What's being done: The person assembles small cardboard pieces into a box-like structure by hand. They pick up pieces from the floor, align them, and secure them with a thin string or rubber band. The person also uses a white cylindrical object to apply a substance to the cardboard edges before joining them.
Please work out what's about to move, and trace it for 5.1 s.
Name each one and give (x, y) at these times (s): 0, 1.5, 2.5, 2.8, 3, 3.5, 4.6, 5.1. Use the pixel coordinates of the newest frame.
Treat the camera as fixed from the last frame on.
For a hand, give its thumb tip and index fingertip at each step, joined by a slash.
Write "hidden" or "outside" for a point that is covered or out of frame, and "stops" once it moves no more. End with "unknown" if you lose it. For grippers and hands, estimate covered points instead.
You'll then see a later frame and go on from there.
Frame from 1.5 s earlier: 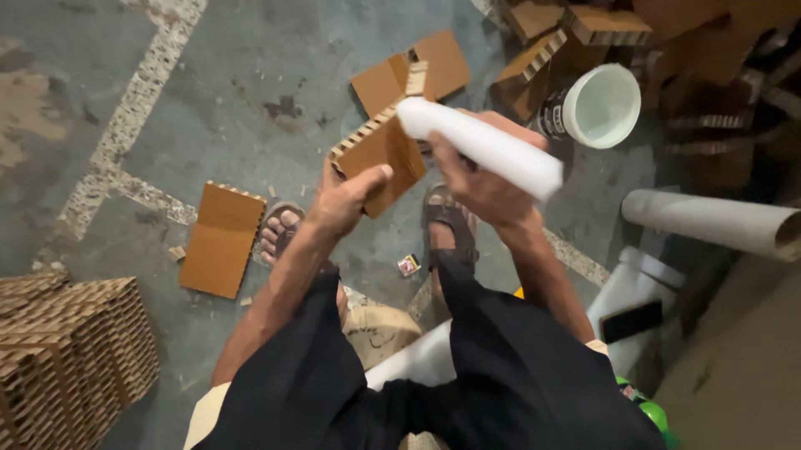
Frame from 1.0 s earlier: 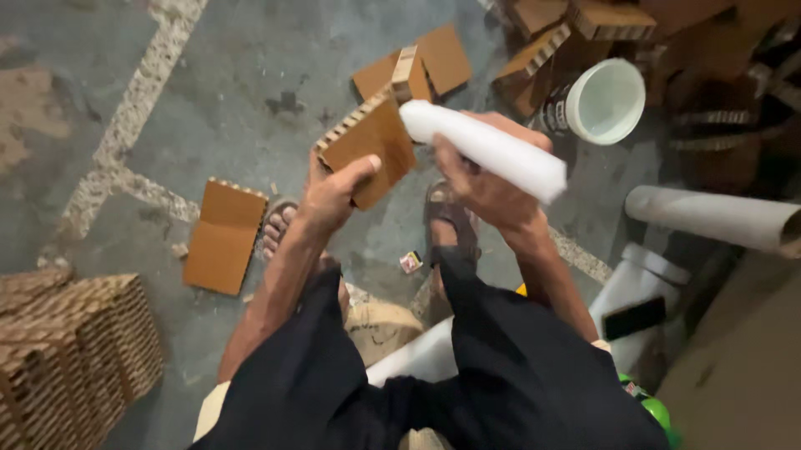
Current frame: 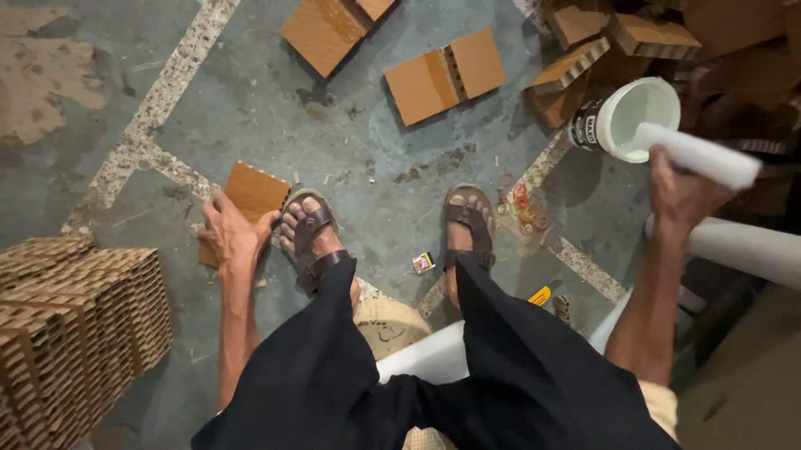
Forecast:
folded honeycomb cardboard piece: (247, 210) (414, 135) (426, 169) (409, 153) (399, 147) (392, 146) (403, 149) (392, 148)
white foam stick: (696, 155) (526, 202) (502, 180) (508, 188) (506, 179) (492, 213) (521, 205) (587, 200)
left hand: (275, 216)/(216, 190) (388, 187)/(379, 137) (408, 201)/(413, 167) (393, 196)/(395, 162) (380, 190)/(380, 154) (383, 178)/(384, 141) (394, 179)/(395, 145) (371, 182)/(370, 146)
right hand: (658, 152)/(691, 142) (494, 192)/(498, 178) (448, 175)/(461, 153) (457, 177)/(465, 165) (468, 177)/(479, 163) (448, 196)/(461, 184) (459, 191)/(478, 179) (541, 192)/(558, 183)

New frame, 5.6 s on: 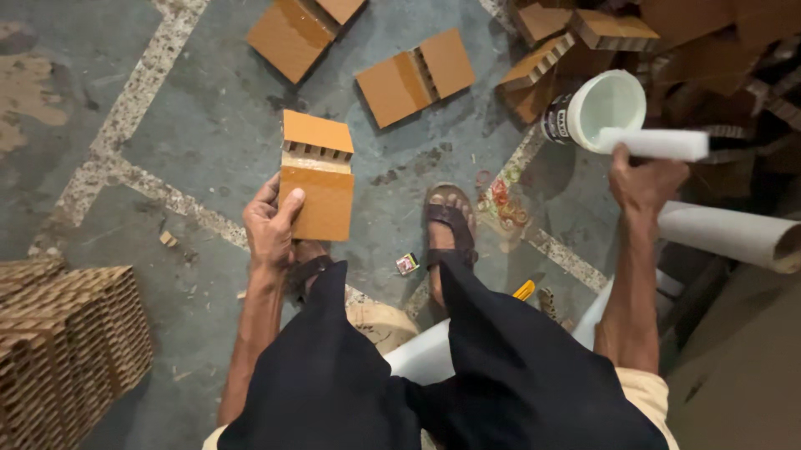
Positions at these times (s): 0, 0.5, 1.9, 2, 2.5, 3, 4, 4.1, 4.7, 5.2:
folded honeycomb cardboard piece: (317, 172) (337, 153) (396, 173) (392, 168) (373, 176) (369, 178) (360, 192) stops
white foam stick: (653, 144) (699, 191) (580, 174) stops
pink rubber band: hidden hidden hidden hidden hidden hidden (399, 188) (384, 187) (376, 199) (358, 188)
left hand: (300, 191)/(294, 168) (315, 172)/(312, 151) (358, 211)/(377, 169) (350, 202)/(368, 165) (358, 180)/(360, 150) (377, 187)/(355, 155) (369, 189)/(338, 141) (368, 190)/(347, 149) (376, 201)/(372, 193) (287, 192)/(305, 152)
right hand: (623, 148)/(638, 139) (668, 172)/(676, 171) (445, 164)/(424, 135) (425, 170)/(410, 148) (381, 199)/(384, 171) (482, 169)/(481, 164) (405, 190)/(409, 189) (393, 194)/(396, 190) (386, 202)/(391, 192) (419, 215)/(410, 166)

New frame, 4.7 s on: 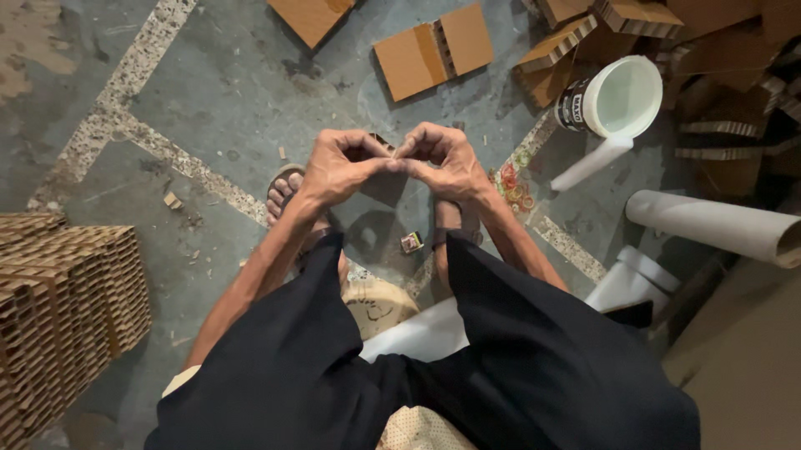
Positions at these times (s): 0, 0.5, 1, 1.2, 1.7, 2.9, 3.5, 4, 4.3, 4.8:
folded honeycomb cardboard piece: (318, 10) (318, 10) (318, 10) (318, 10) (318, 10) (318, 10) (318, 10) (318, 10) outside (364, 29)
folded honeycomb cardboard piece: (382, 141) (382, 141) (373, 148) (379, 150) (378, 149) (396, 128) (385, 116) outside hidden hidden
pink rubber band: (393, 160) (373, 153) (365, 178) (371, 161) (366, 169) (392, 135) (384, 130) hidden hidden hidden
left hand: (393, 162)/(390, 154) (302, 152)/(323, 112) (343, 165)/(340, 138) (344, 164)/(341, 128) (330, 152)/(333, 141) (375, 143)/(368, 146) (373, 141)/(363, 139) (318, 24)/outside (327, 34)/outside (340, 76)/(333, 56)
right hand: (403, 164)/(409, 154) (432, 184)/(427, 134) (393, 189)/(396, 159) (390, 193)/(399, 147) (389, 189)/(393, 146) (409, 145)/(412, 144) (409, 134)/(413, 131) (531, 63)/(531, 60) (484, 15)/outside (394, 81)/(401, 59)

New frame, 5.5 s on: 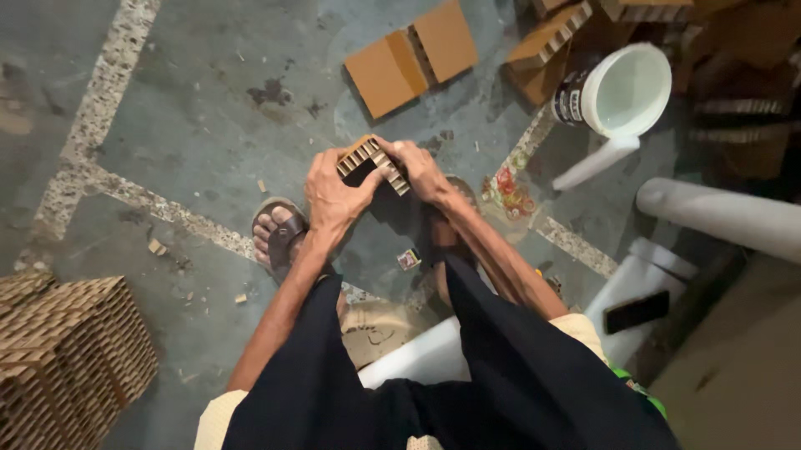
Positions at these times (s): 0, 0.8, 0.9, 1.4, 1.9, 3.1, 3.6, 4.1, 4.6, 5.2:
folded honeycomb cardboard piece: (373, 157) (370, 158) (370, 158) (369, 164) (366, 161) (366, 161) (395, 149) (378, 158) (563, 13) hidden
folded honeycomb cardboard piece: (411, 58) (411, 58) (411, 58) (411, 58) (411, 58) (411, 58) (411, 58) (411, 58) (411, 58) (401, 98)
green rubber band: hidden hidden hidden (520, 157) (402, 188) (365, 184) (400, 165) (383, 178) hidden hidden
left hand: (382, 172)/(349, 157) (378, 169)/(346, 149) (378, 170)/(346, 150) (376, 171)/(343, 150) (382, 188)/(352, 146) (318, 201)/(328, 150) (375, 172)/(358, 157) (370, 177)/(360, 177) (366, 173)/(337, 144) (376, 152)/(323, 84)
right hand: (396, 151)/(382, 144) (522, 166)/(522, 149) (523, 165)/(521, 151) (517, 154)/(518, 151) (416, 189)/(416, 183) (409, 206)/(396, 146) (403, 179)/(405, 165) (391, 177)/(392, 175) (519, 30)/(518, 21) (440, 112)/(448, 78)

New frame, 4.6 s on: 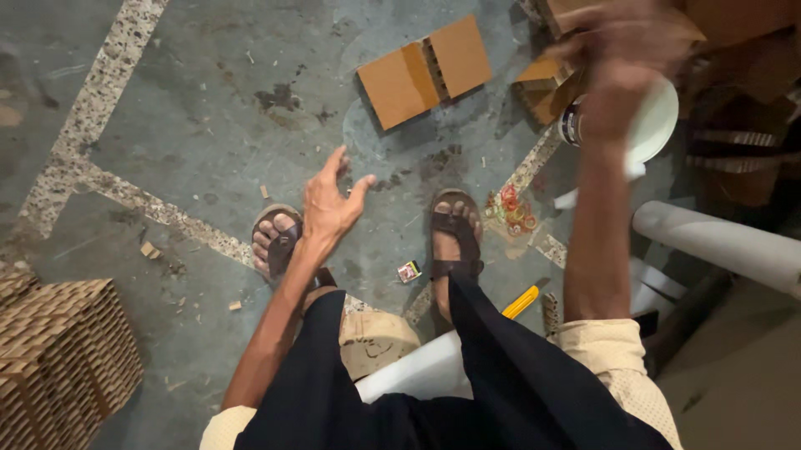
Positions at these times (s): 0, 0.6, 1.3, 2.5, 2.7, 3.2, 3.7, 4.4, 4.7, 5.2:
folded honeycomb cardboard piece: (424, 72) (415, 105) (394, 144) (389, 155) (390, 153) (387, 155) (386, 151) (380, 159) stops
pink rubber band: hidden hidden hidden hidden hidden hidden (503, 182) (432, 195) (412, 198) (371, 181)
left hand: (372, 179)/(342, 145) (383, 160)/(332, 86) (365, 156)/(348, 140) (397, 159)/(358, 138) (398, 160)/(360, 139) (397, 161)/(359, 141) (396, 158)/(360, 138) (390, 165)/(340, 120) (407, 200)/(400, 177) (310, 187)/(336, 116)
right hand: (547, 43)/(546, 32) (453, 120)/(464, 84) (414, 181)/(423, 158) (491, 179)/(489, 165) (511, 189)/(513, 180) (511, 185)/(515, 178) (507, 180)/(514, 173) (446, 190)/(446, 191) (420, 201)/(421, 199) (421, 197)/(436, 123)

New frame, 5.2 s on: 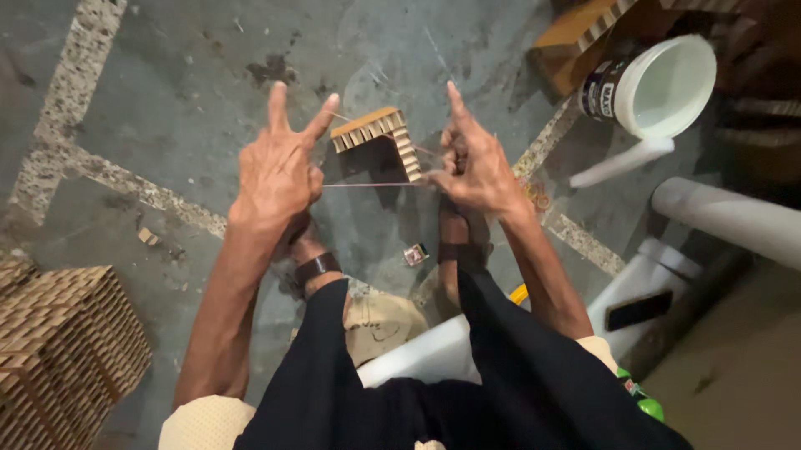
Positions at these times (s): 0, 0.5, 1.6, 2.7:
folded honeycomb cardboard piece: (382, 135) (382, 135) (402, 128) (395, 155)
pink rubber band: (376, 160) (388, 145) (401, 142) (401, 183)
left hand: (311, 167)/(337, 90) (339, 164)/(362, 90) (337, 146)/(366, 148) (379, 161)/(370, 165)
right hand: (429, 177)/(445, 96) (436, 189)/(423, 114) (402, 172)/(412, 151) (405, 173)/(407, 167)

